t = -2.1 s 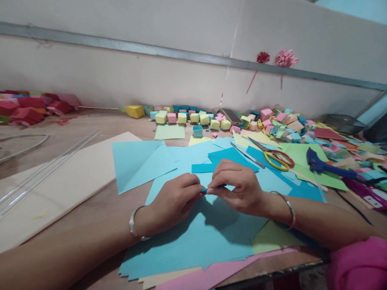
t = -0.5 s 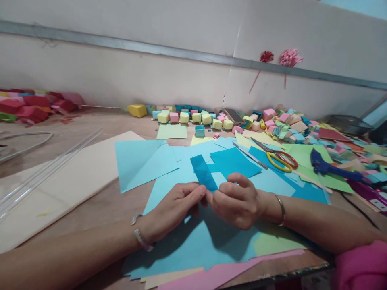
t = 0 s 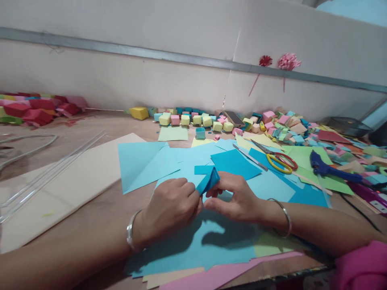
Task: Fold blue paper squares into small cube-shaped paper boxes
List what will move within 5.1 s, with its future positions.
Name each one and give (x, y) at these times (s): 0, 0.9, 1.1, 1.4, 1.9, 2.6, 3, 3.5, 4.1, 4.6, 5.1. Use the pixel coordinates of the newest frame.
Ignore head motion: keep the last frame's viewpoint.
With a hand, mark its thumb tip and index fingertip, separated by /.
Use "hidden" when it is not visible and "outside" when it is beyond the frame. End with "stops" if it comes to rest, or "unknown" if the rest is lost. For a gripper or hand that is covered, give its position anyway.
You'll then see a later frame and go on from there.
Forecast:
dark blue folded paper square: (207, 181) (209, 182) (209, 187) (207, 187) (206, 189) (205, 191) (203, 186) (206, 189) (205, 192) (207, 177) (208, 189)
left hand: (200, 196)/(189, 208) (207, 195)/(205, 181) (199, 194)/(205, 194) (207, 198)/(208, 203) (206, 199)/(206, 203) (209, 199)/(205, 203) (209, 197)/(207, 198) (207, 201)/(208, 205) (209, 200)/(207, 209) (202, 184)/(201, 182) (196, 199)/(203, 203)
right hand: (203, 203)/(212, 201) (213, 188)/(219, 196) (212, 192)/(215, 198) (210, 194)/(215, 199) (212, 192)/(218, 198) (211, 195)/(217, 197) (215, 186)/(211, 187) (216, 185)/(216, 193) (211, 188)/(216, 192) (217, 168)/(219, 170) (218, 183)/(215, 184)

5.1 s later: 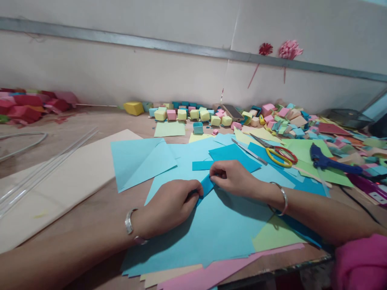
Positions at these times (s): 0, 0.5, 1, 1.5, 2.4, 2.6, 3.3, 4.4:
left hand: (194, 195)/(201, 199) (191, 206)/(195, 210) (192, 206)/(197, 210) (192, 205)/(194, 213) (190, 205)/(192, 211) (192, 206)/(193, 210) (192, 206)/(193, 212) (198, 193)/(204, 185)
right hand: (216, 178)/(213, 180) (217, 181)/(218, 187) (216, 185)/(213, 187) (220, 183)/(216, 184) (225, 188)/(221, 183) (227, 197)/(217, 184) (224, 200)/(213, 191) (230, 176)/(226, 180)

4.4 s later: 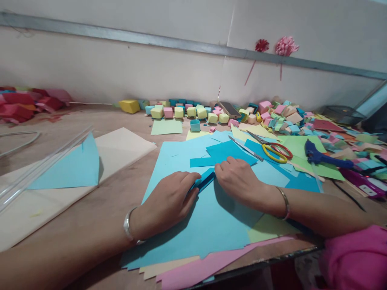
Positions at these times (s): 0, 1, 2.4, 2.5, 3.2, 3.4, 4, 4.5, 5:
dark blue folded paper square: (204, 180) (197, 179) (203, 190) (203, 191) (203, 189) (201, 189) (200, 190) (200, 186) (195, 180)
left hand: (196, 190)/(201, 182) (183, 177)/(198, 178) (196, 188)/(197, 190) (198, 190)/(197, 192) (201, 192)/(196, 189) (197, 190)/(187, 194) (192, 192)/(179, 197) (185, 182)/(193, 178) (182, 179)/(188, 184)
right hand: (226, 173)/(223, 177) (205, 175)/(204, 172) (215, 181)/(205, 178) (214, 182)/(204, 180) (214, 180)/(210, 181) (215, 179)/(212, 180) (215, 179)/(212, 180) (217, 167)/(208, 163) (213, 184)/(208, 188)

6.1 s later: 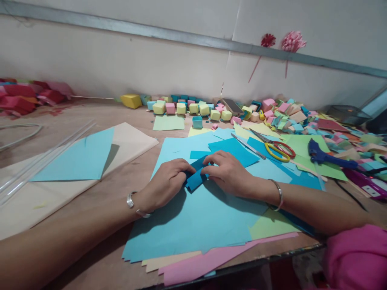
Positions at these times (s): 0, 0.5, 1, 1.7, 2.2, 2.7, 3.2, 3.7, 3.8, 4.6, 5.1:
dark blue folded paper square: (197, 175) (201, 172) (202, 172) (202, 172) (199, 176) (200, 181) (202, 182) (203, 184) (203, 185) (206, 179) (205, 179)
left hand: (183, 174)/(195, 178) (195, 179)/(200, 180) (194, 182)/(202, 184) (195, 177)/(202, 173) (200, 183)/(199, 176) (192, 177)/(196, 178) (190, 180)/(196, 183) (196, 184)/(200, 188) (197, 186)/(200, 188) (202, 187)/(198, 191) (201, 181)/(192, 187)
right hand: (211, 173)/(204, 176) (208, 180)/(213, 185) (220, 174)/(222, 181) (221, 169)/(222, 176) (208, 175)/(205, 173) (213, 185)/(214, 187) (219, 183)/(219, 189) (213, 188)/(213, 190) (214, 189)/(214, 191) (212, 186)/(217, 193) (212, 181)/(214, 185)

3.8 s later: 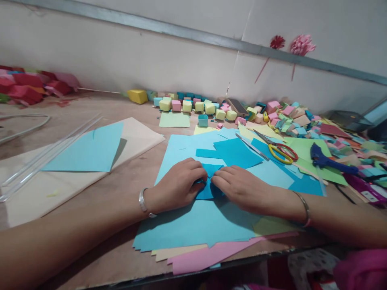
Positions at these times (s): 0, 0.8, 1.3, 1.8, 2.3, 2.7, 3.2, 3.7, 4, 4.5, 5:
left hand: (204, 183)/(206, 185) (209, 184)/(204, 188) (207, 179)/(198, 183) (205, 178)/(193, 183) (205, 179)/(193, 184) (204, 180)/(192, 182) (200, 179)/(195, 176) (201, 178)/(206, 163) (198, 178)/(203, 179) (188, 179)/(201, 182) (203, 177)/(208, 176)
right hand: (220, 187)/(219, 189) (218, 184)/(222, 190) (218, 179)/(219, 183) (217, 179)/(221, 183) (218, 180)/(222, 182) (217, 179)/(221, 181) (217, 178)/(219, 172) (216, 180)/(214, 166) (218, 177)/(216, 175) (220, 187)/(213, 182) (221, 181)/(214, 174)

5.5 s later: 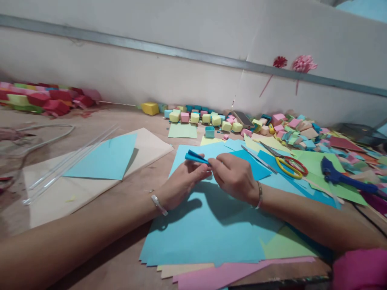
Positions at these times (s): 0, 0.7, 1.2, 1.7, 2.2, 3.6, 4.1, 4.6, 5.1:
dark blue folded paper square: (197, 158) (200, 172) (203, 181) (211, 179) (214, 176) (212, 178) (206, 184) (204, 183) (206, 193)
left hand: (210, 165)/(212, 160) (200, 190)/(211, 176) (201, 190)/(210, 184) (213, 187)/(217, 197) (216, 187)/(220, 194) (211, 179)/(210, 184) (208, 178)/(207, 184) (208, 172)/(203, 178) (208, 168)/(202, 177)
right hand: (213, 167)/(209, 166) (222, 171)/(208, 161) (215, 180)/(212, 185) (218, 178)/(220, 179) (223, 168)/(227, 173) (213, 176)/(211, 169) (212, 169)/(212, 175) (209, 174)/(217, 180) (207, 180)/(224, 187)

